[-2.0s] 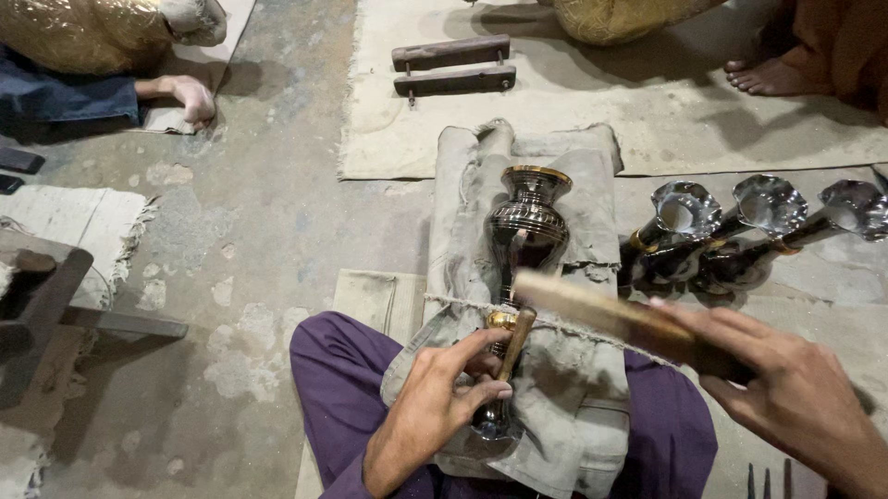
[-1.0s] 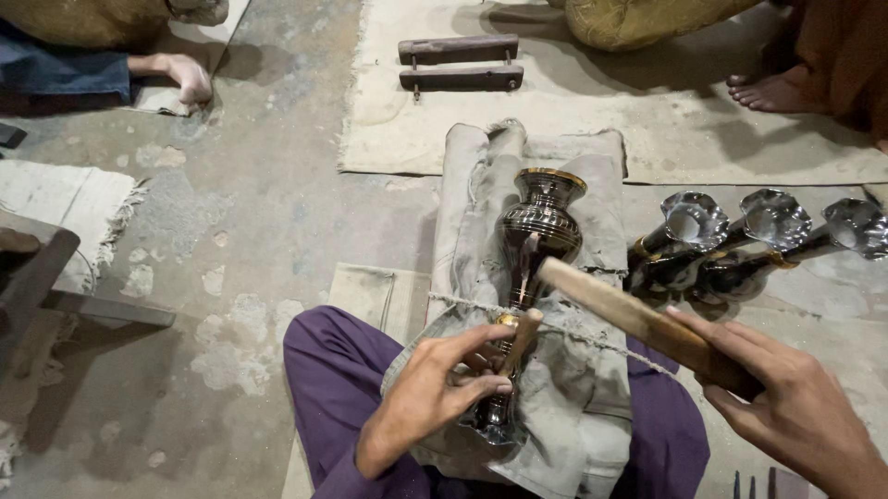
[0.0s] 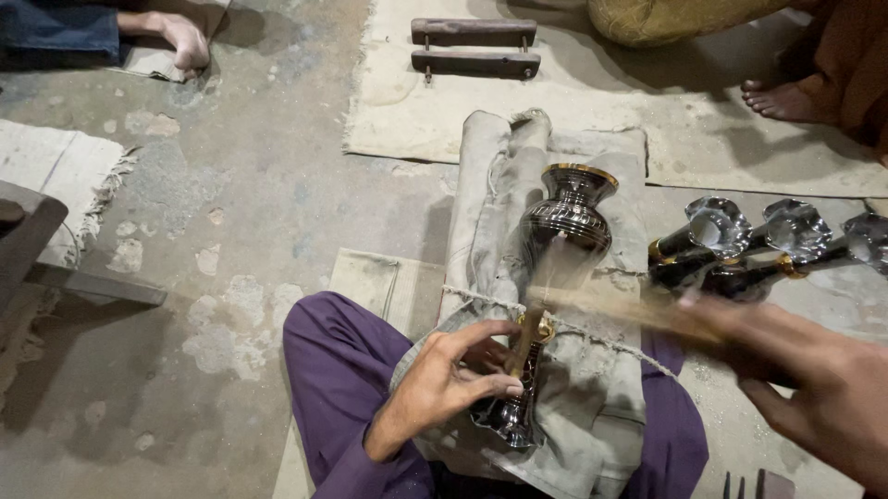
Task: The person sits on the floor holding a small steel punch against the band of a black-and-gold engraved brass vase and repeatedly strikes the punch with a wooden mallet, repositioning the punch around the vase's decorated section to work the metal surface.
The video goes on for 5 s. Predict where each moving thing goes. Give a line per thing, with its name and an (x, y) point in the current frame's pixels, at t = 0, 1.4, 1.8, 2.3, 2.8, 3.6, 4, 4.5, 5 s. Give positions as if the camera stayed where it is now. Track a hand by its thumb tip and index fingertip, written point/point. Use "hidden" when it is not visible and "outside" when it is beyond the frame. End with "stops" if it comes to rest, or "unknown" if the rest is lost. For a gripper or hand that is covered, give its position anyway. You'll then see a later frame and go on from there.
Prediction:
wooden mallet stick: (673, 326) (747, 387) (635, 300) (662, 339) (692, 322) (666, 335) (665, 317) (668, 319) (664, 344)
small punch with wooden handle: (523, 347) (503, 337) (523, 345) (528, 349) (539, 356) (517, 348) (527, 348) stops
left hand: (515, 384)/(516, 326) (503, 378)/(493, 311) (519, 386)/(521, 327) (522, 384)/(523, 330) (525, 390)/(534, 336) (518, 385)/(511, 328) (523, 388)/(525, 329) (526, 388)/(527, 329) (526, 394)/(529, 337)
right hand: (730, 377)/(689, 309) (599, 407)/(622, 390) (639, 374)/(661, 307) (678, 379)/(664, 310) (703, 389)/(700, 320) (709, 373)/(677, 306) (715, 377)/(700, 308) (712, 377)/(693, 306) (706, 389)/(683, 321)

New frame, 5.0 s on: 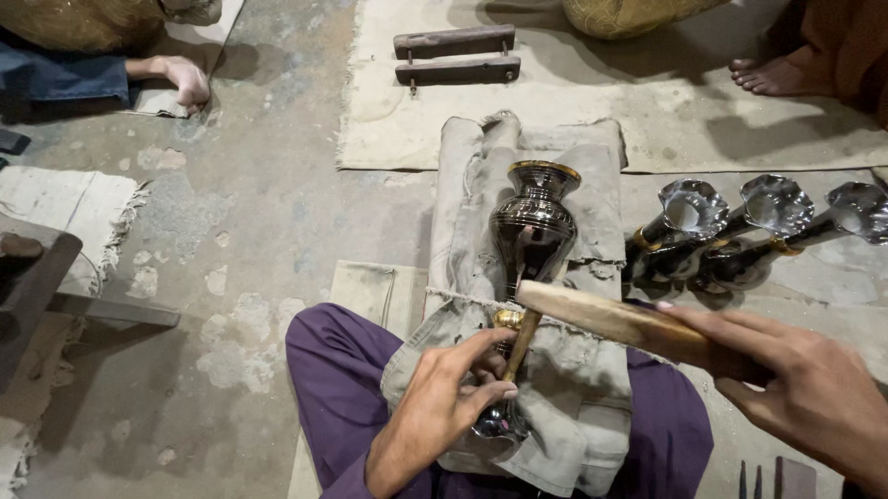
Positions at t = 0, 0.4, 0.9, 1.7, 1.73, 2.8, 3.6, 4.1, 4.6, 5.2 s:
wooden mallet stick: (666, 334) (660, 320) (658, 317) (684, 319) (690, 314) (730, 293) (649, 313) (665, 294) (551, 259) (620, 295)
small punch with wooden handle: (519, 349) (523, 349) (518, 349) (530, 356) (528, 351) (544, 351) (531, 345) (436, 277) (481, 289) (472, 243)
left hand: (519, 391)/(520, 334) (517, 391)/(519, 336) (503, 387)/(512, 334) (516, 395)/(523, 339) (515, 393)/(522, 338) (525, 385)/(538, 335) (519, 384)/(524, 330) (453, 313)/(436, 264) (472, 331)/(487, 281) (476, 284)/(475, 234)
right hand: (712, 377)/(683, 309) (706, 372)/(684, 301) (717, 370)/(687, 298) (746, 355)/(699, 285) (744, 352)/(702, 281) (668, 375)/(687, 325) (687, 380)/(676, 307) (647, 375)/(660, 323) (561, 324)/(570, 279) (584, 334)/(602, 290)

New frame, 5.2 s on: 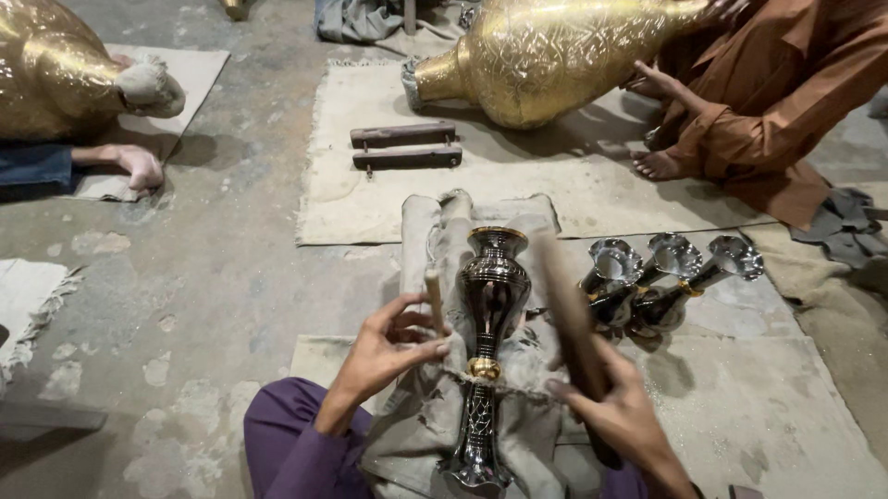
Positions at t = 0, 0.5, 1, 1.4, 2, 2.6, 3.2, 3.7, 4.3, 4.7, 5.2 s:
wooden mallet stick: (576, 347) (641, 349) (435, 480) (432, 498) (686, 393) (657, 337) (638, 322) (683, 335) (655, 332) (675, 281) (627, 257)
small punch with wooden handle: (436, 308) (497, 292) (456, 378) (477, 400) (480, 288) (531, 306) (544, 324) (554, 331) (549, 321) (524, 307) (509, 302)
left hand: (443, 347)/(438, 299) (494, 326)/(496, 271) (481, 407)/(456, 356) (499, 446)/(481, 384) (483, 324)/(481, 274) (506, 338)/(538, 296) (513, 348)/(543, 313) (522, 350)/(553, 321) (521, 350)/(549, 306) (508, 336)/(521, 295) (505, 338)/(509, 293)
right hand: (550, 389)/(560, 344) (566, 418)/(580, 406) (523, 479)/(509, 458) (532, 490)/(529, 478) (546, 435)/(564, 428) (626, 418)/(638, 392) (644, 399)/(668, 344) (685, 398)/(717, 343) (713, 400)/(714, 322) (713, 352)/(696, 277) (711, 307)/(666, 238)

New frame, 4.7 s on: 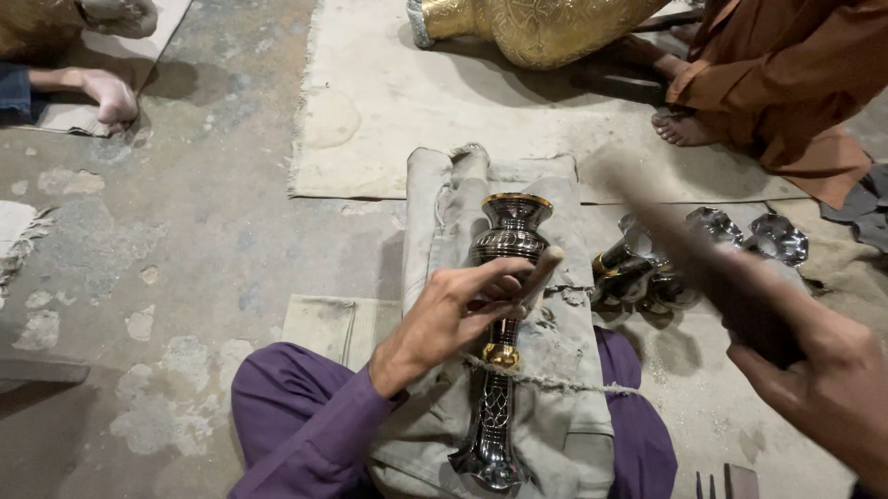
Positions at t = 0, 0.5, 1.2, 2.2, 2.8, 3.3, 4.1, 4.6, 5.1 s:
wooden mallet stick: (701, 261) (649, 231) (645, 231) (606, 226) (600, 195) (671, 264) (702, 277) (638, 332) (586, 319)
small punch with wooden handle: (536, 280) (519, 274) (485, 272) (478, 279) (509, 274) (537, 292) (545, 298) (553, 314) (568, 308)
left hand: (515, 309)/(534, 267) (513, 311)/(520, 264) (499, 303)/(491, 264) (499, 303)/(478, 261) (505, 310)/(507, 258) (509, 325)/(539, 271) (507, 332)/(545, 282) (515, 334)/(555, 293) (529, 326)/(566, 295)
right hand: (731, 338)/(726, 258) (735, 290)/(697, 213) (714, 298)/(698, 225) (646, 223)/(588, 191) (678, 280)/(659, 217) (664, 331)/(676, 282) (675, 349)/(682, 303) (642, 374)/(659, 340) (608, 390)/(620, 325)

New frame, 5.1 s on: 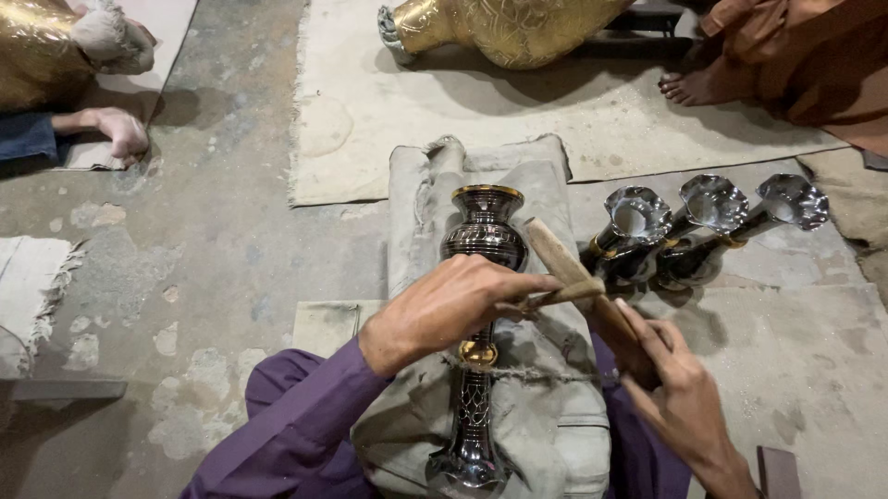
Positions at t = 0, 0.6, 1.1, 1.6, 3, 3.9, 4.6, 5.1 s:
wooden mallet stick: (594, 302) (637, 314) (636, 283) (625, 262) (606, 175) (615, 248) (645, 296) (686, 307)
small punch with wooden handle: (562, 294) (565, 303) (549, 283) (510, 269) (503, 275) (540, 273) (563, 292) (562, 305)
left hand: (524, 315)/(559, 281) (523, 308)/(561, 283) (508, 296)/(543, 270) (495, 300)/(502, 251) (498, 303)/(497, 253) (508, 303)/(535, 260) (511, 309)/(556, 276) (501, 314)/(562, 284)
right hand: (622, 373)/(628, 306) (646, 373)/(647, 349) (669, 350)/(672, 304) (683, 315)/(678, 260) (674, 262)/(654, 194) (648, 308)/(654, 260) (632, 363)/(639, 328) (633, 363)/(650, 330)

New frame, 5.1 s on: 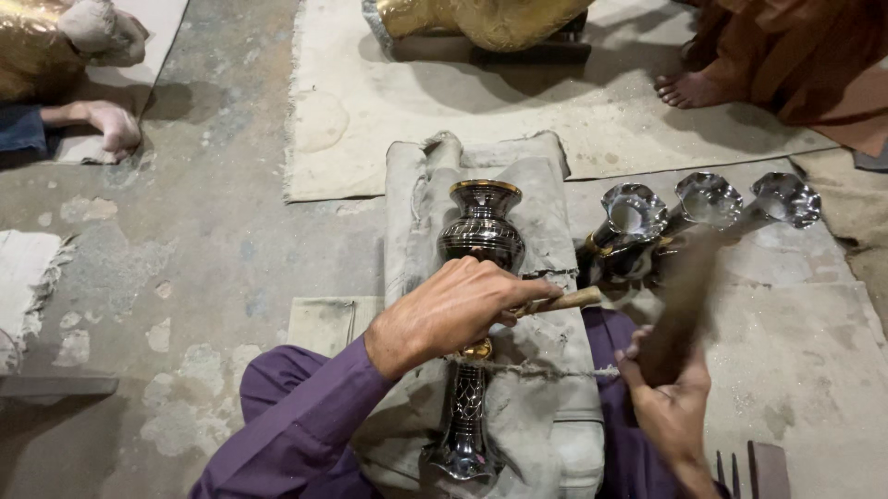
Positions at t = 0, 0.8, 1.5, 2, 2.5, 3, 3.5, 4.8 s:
wooden mallet stick: (680, 305) (575, 119) (445, 106) (658, 242) (632, 258) (709, 291) (674, 297) (607, 213)
small punch with wooden handle: (558, 302) (454, 344) (468, 371) (471, 249) (555, 284) (560, 303) (557, 294) (474, 259)
black-and-gold engraved vase: (475, 342) (475, 342) (484, 314) (484, 323) stops
left hand: (498, 311)/(558, 281) (483, 381)/(467, 340) (498, 403)/(468, 354) (481, 293)/(473, 232) (518, 306)/(557, 274) (517, 315)/(564, 284) (519, 317)/(557, 281) (496, 287)/(471, 243)
right hand: (627, 360)/(644, 327) (552, 204)/(558, 156) (473, 176)/(488, 128) (572, 311)/(586, 300) (633, 335)/(662, 284) (683, 344)/(727, 300) (691, 347)/(710, 297) (690, 265)/(664, 198)

